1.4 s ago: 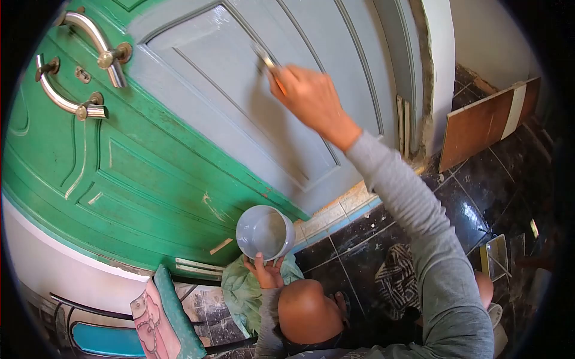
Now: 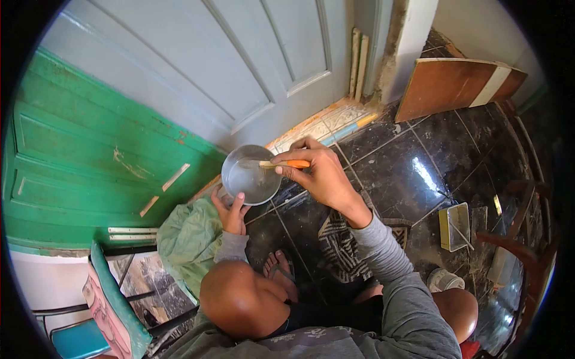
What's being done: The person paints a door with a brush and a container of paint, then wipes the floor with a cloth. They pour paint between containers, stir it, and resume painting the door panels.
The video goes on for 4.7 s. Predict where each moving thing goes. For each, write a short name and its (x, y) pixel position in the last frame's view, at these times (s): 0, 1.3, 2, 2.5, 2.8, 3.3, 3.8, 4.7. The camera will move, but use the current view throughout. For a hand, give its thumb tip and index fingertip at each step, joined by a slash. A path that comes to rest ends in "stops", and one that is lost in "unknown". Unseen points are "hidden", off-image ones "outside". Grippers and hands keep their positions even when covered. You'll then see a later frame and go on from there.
paintbrush with orange handle: (274, 164) (260, 190) (250, 194) (254, 180) (272, 161) (266, 137) (199, 91) (163, 65)
round gray paint container: (252, 175) (249, 176) (250, 178) (241, 180) (216, 178) (201, 185) (191, 192) (186, 194)
left hand: (241, 194)/(220, 185) (245, 197)/(215, 188) (247, 200)/(216, 189) (236, 202)/(209, 196) (211, 199)/(196, 199) (195, 206)/(184, 208) (185, 213)/(175, 213) (183, 217)/(172, 217)
right hand: (283, 171)/(281, 158) (258, 192)/(259, 186) (251, 197)/(247, 191) (261, 180)/(260, 176) (283, 156)/(279, 156) (278, 138)/(276, 135) (209, 101)/(212, 91) (158, 70)/(166, 64)

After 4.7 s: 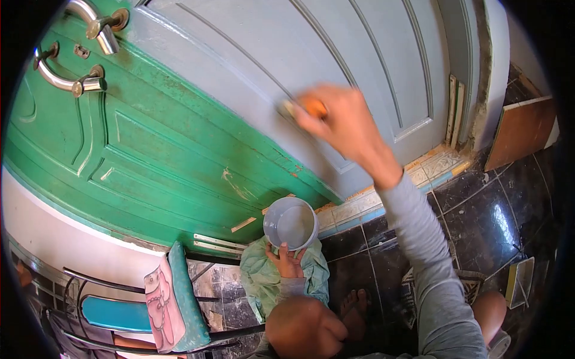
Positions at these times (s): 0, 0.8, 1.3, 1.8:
paintbrush with orange handle: (303, 108) (176, 6) (335, 152) (341, 160)
round gray paint container: (290, 223) (277, 222) (287, 226) (286, 228)
left hand: (284, 244)/(271, 241) (270, 244)/(259, 242) (278, 246)/(267, 245) (277, 248)/(268, 241)
right hand: (299, 112)/(305, 107) (166, 7)/(182, 6) (334, 151)/(340, 152) (340, 165)/(341, 156)

